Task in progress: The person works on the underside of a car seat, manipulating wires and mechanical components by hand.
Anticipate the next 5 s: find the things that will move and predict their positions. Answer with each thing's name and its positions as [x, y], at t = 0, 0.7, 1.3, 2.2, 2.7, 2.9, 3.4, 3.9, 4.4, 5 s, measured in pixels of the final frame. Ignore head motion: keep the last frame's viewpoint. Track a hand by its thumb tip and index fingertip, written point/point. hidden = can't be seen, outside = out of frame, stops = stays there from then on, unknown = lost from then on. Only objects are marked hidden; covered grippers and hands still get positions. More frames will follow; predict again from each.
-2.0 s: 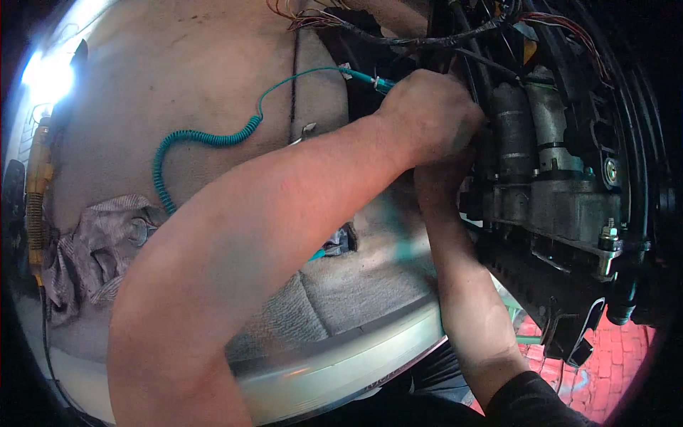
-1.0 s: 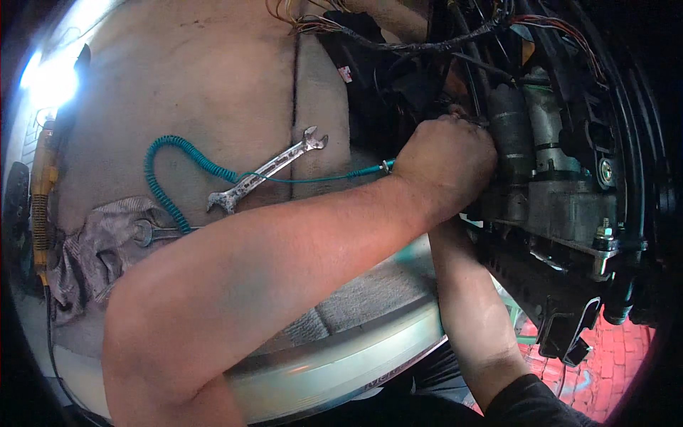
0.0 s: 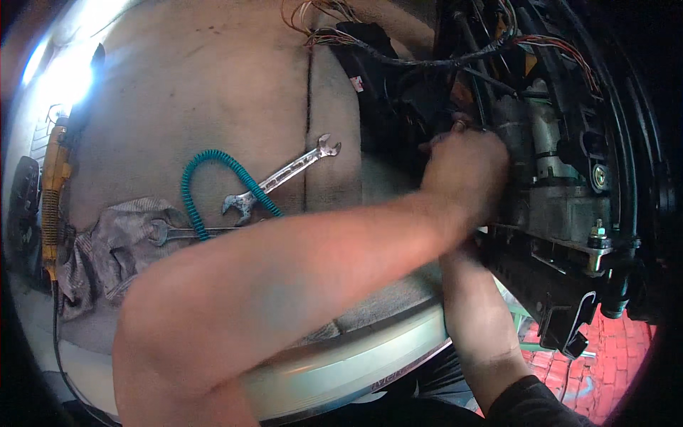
teal circuit test probe with coiled cord: [267, 203] [352, 105] [262, 183] [321, 118] [357, 85] [367, 82] [390, 65] [377, 74] [391, 65] [383, 67]
left hand: [476, 164]/[473, 151] [462, 121]/[462, 111] [468, 163]/[472, 150] [457, 119]/[455, 107] [461, 124]/[467, 112] [459, 125]/[470, 109] [464, 124]/[475, 108] [455, 121]/[461, 108] [459, 125]/[473, 110] [451, 119]/[468, 106]

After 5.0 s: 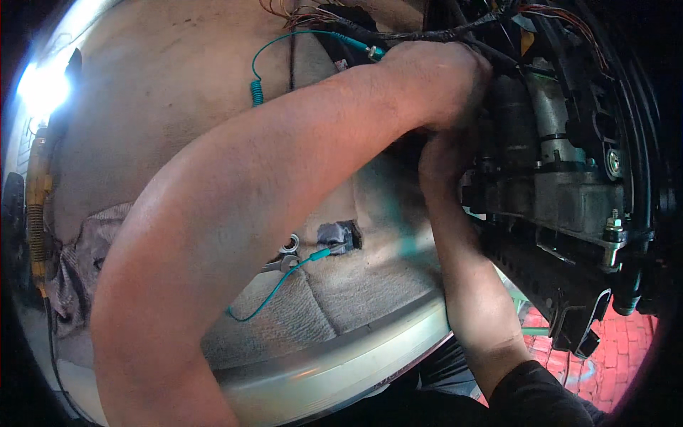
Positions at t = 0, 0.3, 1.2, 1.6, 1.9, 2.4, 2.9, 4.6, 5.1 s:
teal circuit test probe with coiled cord: [375, 52] [379, 51] [309, 138] [276, 146] [191, 168] [370, 71] [285, 120] [223, 115] [332, 109]
left hand: [447, 105]/[464, 92] [455, 108]/[468, 92] [466, 114]/[468, 103] [464, 101]/[463, 89] [466, 102]/[464, 92] [453, 111]/[459, 99] [460, 121]/[466, 110] [438, 98]/[440, 94] [452, 108]/[467, 101]
right hand: [440, 112]/[453, 106] [444, 111]/[454, 103] [470, 118]/[456, 102] [446, 121]/[455, 114] [462, 114]/[457, 107] [466, 118]/[467, 100] [452, 135]/[459, 114] [447, 118]/[452, 99] [441, 119]/[460, 98]

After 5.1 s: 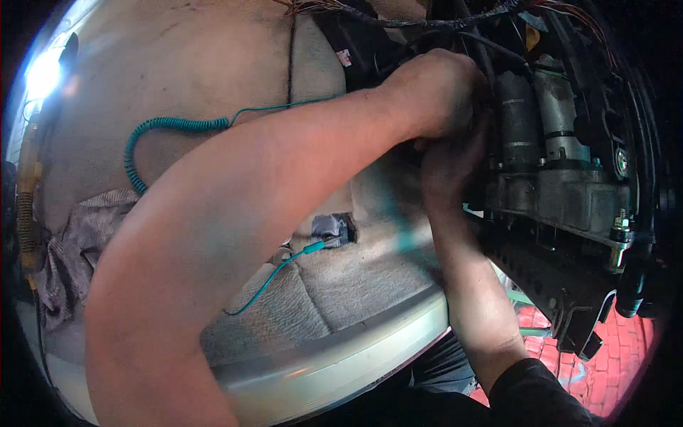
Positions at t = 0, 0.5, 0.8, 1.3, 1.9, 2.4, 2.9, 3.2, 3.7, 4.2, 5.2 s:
teal circuit test probe with coiled cord: [333, 97] [275, 78] [240, 70] stops
left hand: [456, 102]/[471, 96] [443, 93]/[452, 89] [461, 131]/[457, 119] [479, 103]/[476, 94] [474, 108]/[460, 95] [471, 97]/[459, 91] [471, 100]/[479, 87] [467, 97]/[469, 89] [470, 104]/[473, 100] stops
right hand: [444, 113]/[463, 94] [458, 106]/[452, 99] [440, 120]/[449, 109] [418, 125]/[433, 112] [397, 133]/[414, 114] [399, 122]/[410, 111] [404, 120]/[410, 107] [412, 118]/[424, 105] [444, 112]/[442, 98] [477, 128]/[452, 110] [478, 116]/[449, 96]

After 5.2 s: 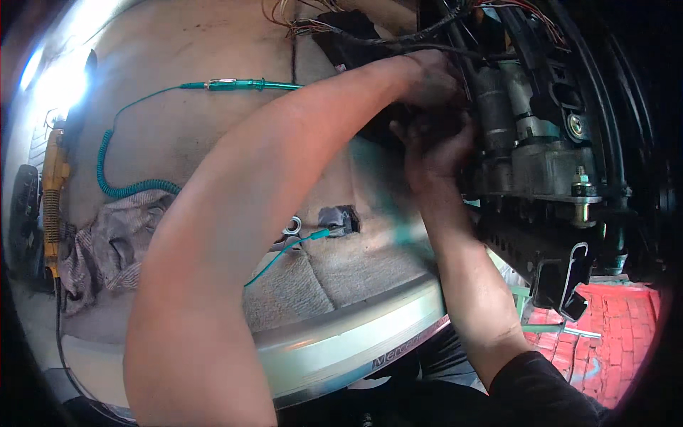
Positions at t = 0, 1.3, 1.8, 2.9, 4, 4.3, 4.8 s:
teal circuit test probe with coiled cord: [250, 84] [250, 84] [250, 84] [182, 119] [280, 83] [223, 112] [218, 110]
left hand: [460, 103]/[461, 98] [444, 103]/[458, 100] [436, 115]/[440, 103] [427, 96]/[436, 92] [442, 106]/[448, 101] [440, 108]/[444, 105] [425, 105]/[430, 103]
right hand: [466, 113]/[438, 97] [466, 114]/[432, 98] [468, 113]/[428, 105] [470, 113]/[431, 120] [470, 112]/[430, 104] [470, 109]/[435, 100] [456, 113]/[453, 98]

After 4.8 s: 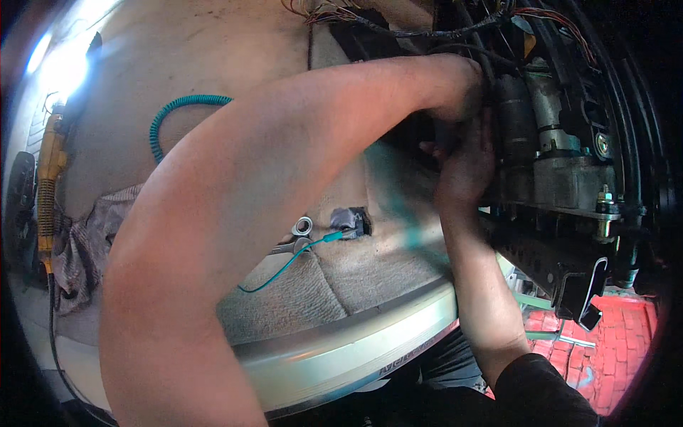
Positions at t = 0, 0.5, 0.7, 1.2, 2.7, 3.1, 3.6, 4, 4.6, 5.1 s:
teal circuit test probe with coiled cord: [224, 100] [214, 79] [213, 87] [329, 69] [325, 65] [394, 68] [389, 60] [364, 51] [395, 46] [391, 39]
left hand: [441, 107]/[445, 104] [429, 110]/[430, 109] [445, 107]/[440, 104] [453, 115]/[455, 102] [455, 106]/[461, 98] [460, 120]/[466, 93] [462, 96]/[463, 82] [449, 79]/[451, 70] [458, 100]/[464, 92] [458, 89]/[463, 85]
right hand: [474, 117]/[470, 101] [473, 114]/[457, 110] [469, 116]/[457, 109] [441, 113]/[456, 105] [466, 110]/[456, 111] [457, 110]/[457, 111] [461, 109]/[473, 97] [470, 113]/[457, 109] [468, 110]/[450, 114] [471, 107]/[451, 109]

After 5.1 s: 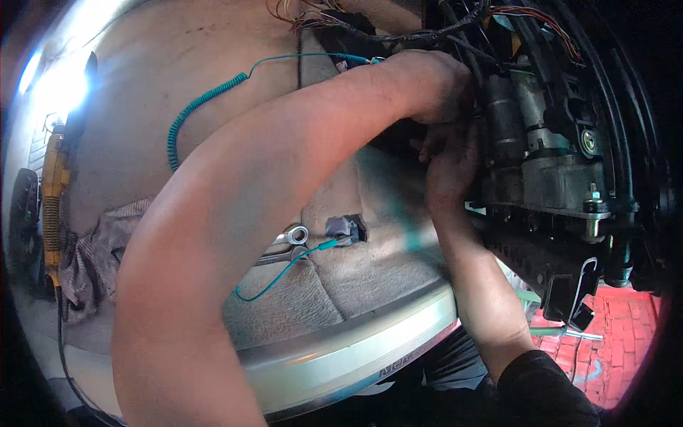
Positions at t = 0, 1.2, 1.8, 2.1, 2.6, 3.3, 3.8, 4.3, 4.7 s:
teal circuit test probe with coiled cord: [374, 61] [337, 97] [338, 112] [339, 120] [341, 133] [469, 102] [466, 108] [389, 131] [276, 95]
left hand: [446, 105]/[452, 99] [450, 110]/[466, 109] [440, 131]/[443, 119] [454, 112]/[453, 102] [472, 117]/[474, 103] [470, 121]/[463, 114] [466, 128]/[464, 122] [458, 118]/[455, 112] [442, 130]/[442, 118]
right hand: [460, 122]/[441, 125] [458, 127]/[446, 112] [438, 139]/[431, 129] [415, 138]/[409, 130] [436, 139]/[445, 130] [441, 143]/[444, 123] [453, 139]/[443, 123] [462, 133]/[445, 127] [452, 132]/[440, 124]

